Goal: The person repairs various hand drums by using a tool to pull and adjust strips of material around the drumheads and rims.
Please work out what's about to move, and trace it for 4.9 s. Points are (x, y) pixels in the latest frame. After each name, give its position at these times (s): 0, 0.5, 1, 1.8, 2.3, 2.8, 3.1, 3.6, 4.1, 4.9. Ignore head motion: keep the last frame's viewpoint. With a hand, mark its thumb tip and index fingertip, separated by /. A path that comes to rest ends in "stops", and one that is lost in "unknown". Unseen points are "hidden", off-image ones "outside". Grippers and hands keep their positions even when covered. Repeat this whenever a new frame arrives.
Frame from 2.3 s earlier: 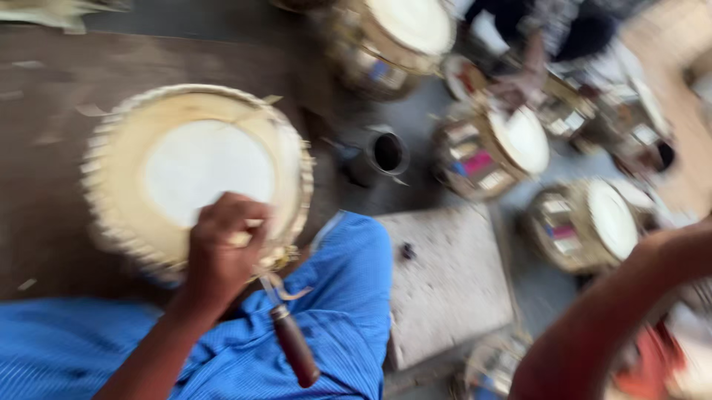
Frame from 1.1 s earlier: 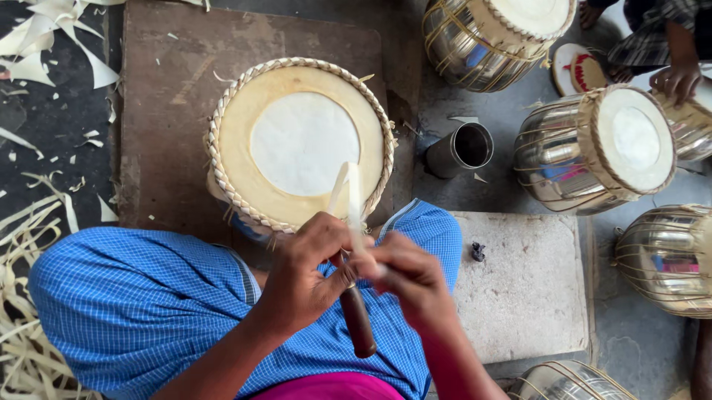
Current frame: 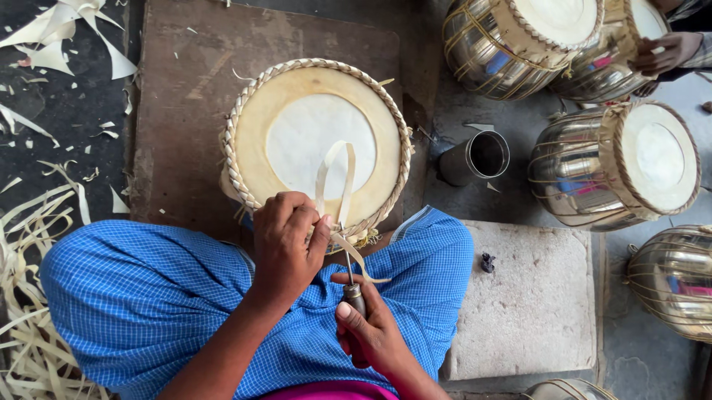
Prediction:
wooden-handled awl: (355, 306) (354, 304) (352, 302) (347, 296) (358, 310) (342, 322) (342, 300) (342, 300) (342, 300) (366, 267)
pale rawhide strip: (337, 183) (339, 183) (339, 185) (345, 186) (357, 189) (346, 196) (350, 194) (346, 197) (369, 267) (344, 68)
left hand: (329, 220)/(317, 219) (338, 221)/(325, 226) (341, 223)/(327, 228) (341, 223)/(329, 226) (346, 233)/(340, 232) (331, 229)/(325, 222) (333, 231)/(330, 222) (330, 236)/(327, 227) (325, 246)/(324, 226) (323, 119)/(304, 129)
right hand: (340, 303)/(335, 277) (339, 301)/(333, 277) (341, 303)/(332, 278) (337, 301)/(328, 275) (351, 316)/(350, 267) (350, 375)/(337, 348) outside (606, 313)/(590, 288) (381, 271)/(370, 282) (361, 286)/(363, 255)

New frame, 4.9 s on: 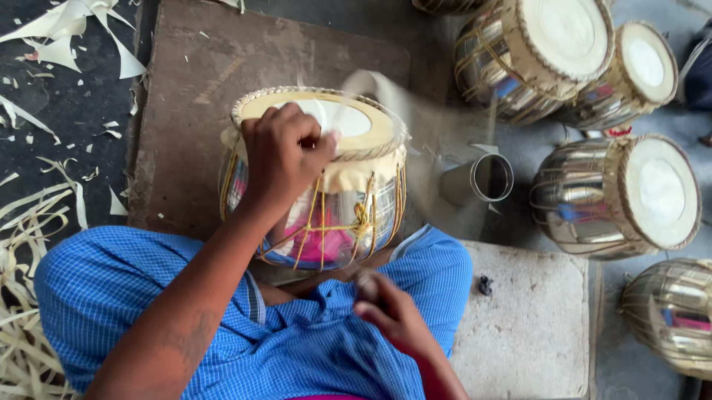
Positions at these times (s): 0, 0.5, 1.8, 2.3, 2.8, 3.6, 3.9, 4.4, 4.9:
tabla drum with braided rim and tan skin ring: (317, 176) (320, 172) (314, 168) (309, 170) (308, 169) (321, 204) stops
wooden-handled awl: (367, 289) (386, 224) (365, 222) (349, 215) (345, 252) (343, 323) stops
pale rawhide strip: (362, 89) (346, 104) (334, 118) (332, 110) (339, 135) (352, 226) (351, 212) (351, 201) (354, 206)
left hand: (336, 138)/(315, 147) (356, 152)/(334, 143) (332, 158)/(325, 143) (329, 153)/(325, 141) (337, 194)/(331, 189) (332, 281)/(335, 277) (328, 280)/(328, 268) (334, 274)/(323, 271) (336, 279)/(328, 275)
right hand: (359, 306)/(363, 273) (388, 251)/(400, 209) (371, 226)/(352, 197) (347, 222)/(363, 185) (331, 259)/(351, 222) (353, 327)/(344, 317) (351, 288)/(342, 260) (375, 292)/(362, 252) (373, 284)/(361, 270)

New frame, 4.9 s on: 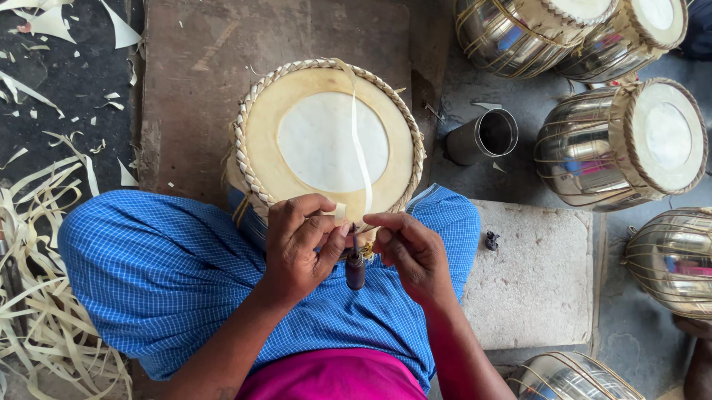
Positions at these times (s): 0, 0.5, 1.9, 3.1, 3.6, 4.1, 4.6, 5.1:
tabla drum with braided rim and tan skin ring: (327, 153) (327, 153) (329, 143) (364, 137) (332, 136) (316, 153) (311, 147) (323, 154)
wooden-handled awl: (355, 267) (355, 267) (368, 255) (433, 233) (382, 279) (384, 251) stops
pale rawhide strip: (360, 156) (350, 150) (357, 144) (404, 99) (364, 122) (343, 171) (336, 159) (364, 169)
left hand: (348, 228)/(339, 224) (356, 229)/(344, 227) (349, 222)/(348, 216) (405, 148)/(408, 143) (334, 182)/(331, 178) (333, 247)/(338, 243) (340, 235)/(340, 231) (359, 251)/(365, 236)
right hand: (383, 234)/(370, 221) (363, 233)/(362, 217) (359, 258)/(373, 240) (395, 259)/(410, 228) (369, 285)/(359, 265) (505, 176)/(513, 171) (491, 126)/(493, 113) (433, 222)/(431, 198)

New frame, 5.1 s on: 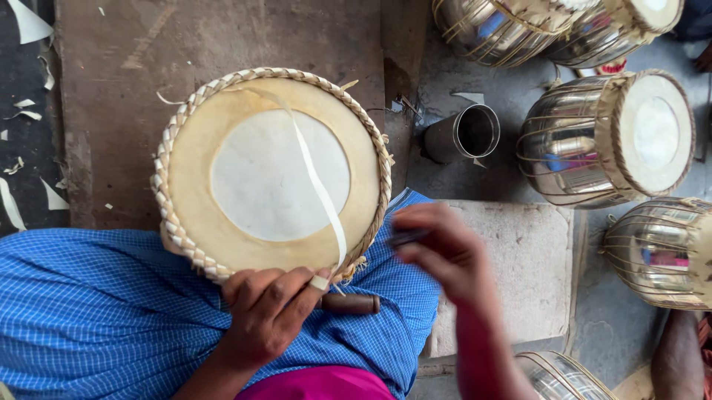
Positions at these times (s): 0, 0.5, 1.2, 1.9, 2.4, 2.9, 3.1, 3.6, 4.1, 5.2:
tabla drum with braided rim and tan skin ring: (273, 180) (273, 180) (271, 181) (274, 176) (277, 165) (279, 157) (275, 153) (281, 146) (261, 133) (243, 128)
wooden-handled awl: (346, 303) (346, 303) (346, 303) (346, 303) (346, 303) (346, 303) (346, 303) (346, 303) (331, 279) (343, 199)
pale rawhide strip: (323, 194) (323, 192) (327, 187) (318, 189) (324, 140) (329, 127) (329, 123) (334, 104) (254, 41) (257, 57)
small dark blade: (407, 237) (350, 254) (370, 244) (398, 228) hidden hidden hidden hidden hidden hidden
left hand: (319, 289)/(325, 274) (318, 292)/(327, 270) (316, 286)/(327, 267) (314, 278)/(323, 271) (308, 227)/(315, 219) (317, 203)/(320, 174) (314, 194)/(317, 167) (317, 171)/(324, 165) (283, 112)/(273, 112) (313, 140)/(263, 110)
right hand: (401, 253)/(399, 226) (366, 238)/(362, 225) (377, 244)/(385, 234) (401, 239)/(409, 232) (454, 204)/(459, 195) (320, 209)/(335, 208) (332, 224)/(346, 225) (327, 228)/(340, 223) (332, 281)/(327, 257) (350, 217)/(345, 179)

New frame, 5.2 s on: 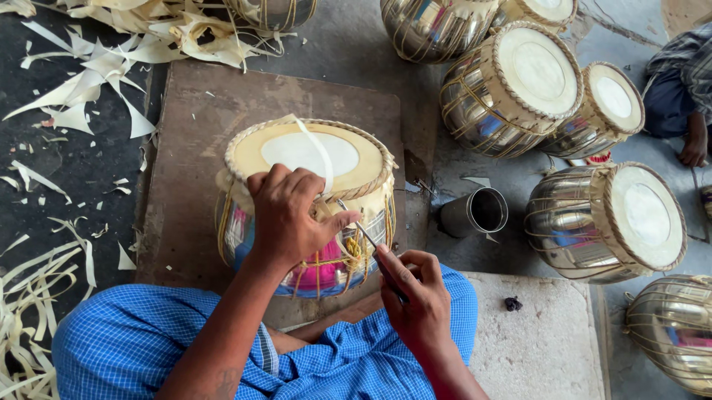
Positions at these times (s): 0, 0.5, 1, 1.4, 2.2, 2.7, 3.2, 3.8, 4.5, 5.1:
tabla drum with braided rim and tan skin ring: (306, 206) (300, 198) (302, 198) (308, 211) (330, 249) stops
wooden-handled awl: (385, 264) (370, 246) (367, 255) (367, 290) (361, 335) (358, 361) stops
pale rawhide strip: (323, 156) (315, 140) (316, 143) (326, 172) (443, 328) (433, 390) (331, 280) (341, 289) (331, 295) (337, 291)
left hand: (359, 216)/(322, 193) (346, 194)/(314, 181) (346, 194)/(318, 183) (352, 228)/(330, 212) (360, 338)/(371, 331) (354, 314)/(352, 306) (371, 348)/(360, 324) (357, 331)/(353, 325) (359, 328)/(353, 319) (365, 331)/(357, 324)
right hand: (384, 283)/(382, 248) (367, 270)/(376, 236) (350, 265)/(364, 225) (361, 282)/(375, 237) (377, 331)/(359, 351) outside (370, 337)/(363, 331) (389, 324)/(396, 295) (384, 330)/(382, 314) (368, 341)/(383, 322)

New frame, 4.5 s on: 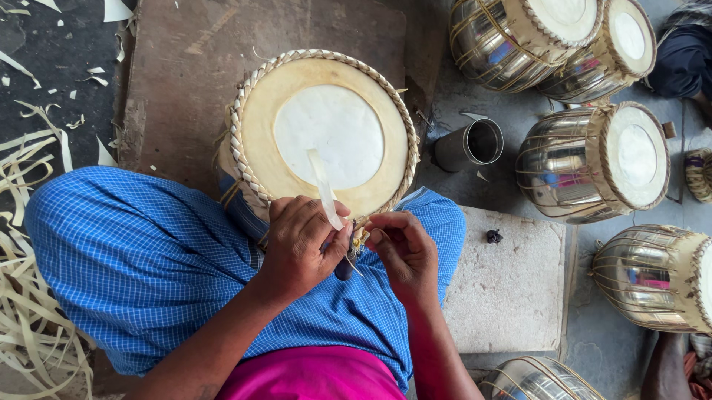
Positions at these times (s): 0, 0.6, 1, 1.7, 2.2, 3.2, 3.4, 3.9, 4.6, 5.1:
tabla drum with braided rim and tan skin ring: (323, 144) (322, 143) (322, 114) (359, 124) (337, 136) (316, 137) (301, 137) (321, 146) stops
wooden-handled awl: (344, 264) (344, 264) (359, 217) (418, 265) (400, 223) (457, 248) (445, 246) (502, 152) (571, 149) (413, 164)
pale rawhide strip: (325, 191) (331, 190) (360, 101) (408, 164) (377, 239) (342, 271) (339, 272) (355, 278) (347, 276) (341, 272)
left hand: (351, 225)/(346, 216) (356, 230)/(349, 223) (367, 142)/(361, 118) (418, 141)/(419, 142) (362, 206)/(359, 190) (315, 221)/(312, 197) (305, 224)/(296, 207) (328, 248)/(326, 236) (335, 255)/(333, 229) (334, 249)/(334, 224)
right hand: (374, 234)/(374, 220) (357, 247)/(373, 230) (365, 223)/(349, 188) (417, 273)/(404, 249) (378, 216)/(383, 209) (436, 255)/(439, 230) (448, 246)/(438, 236) (498, 156)/(511, 144) (635, 156)/(617, 134) (467, 141)/(459, 126)

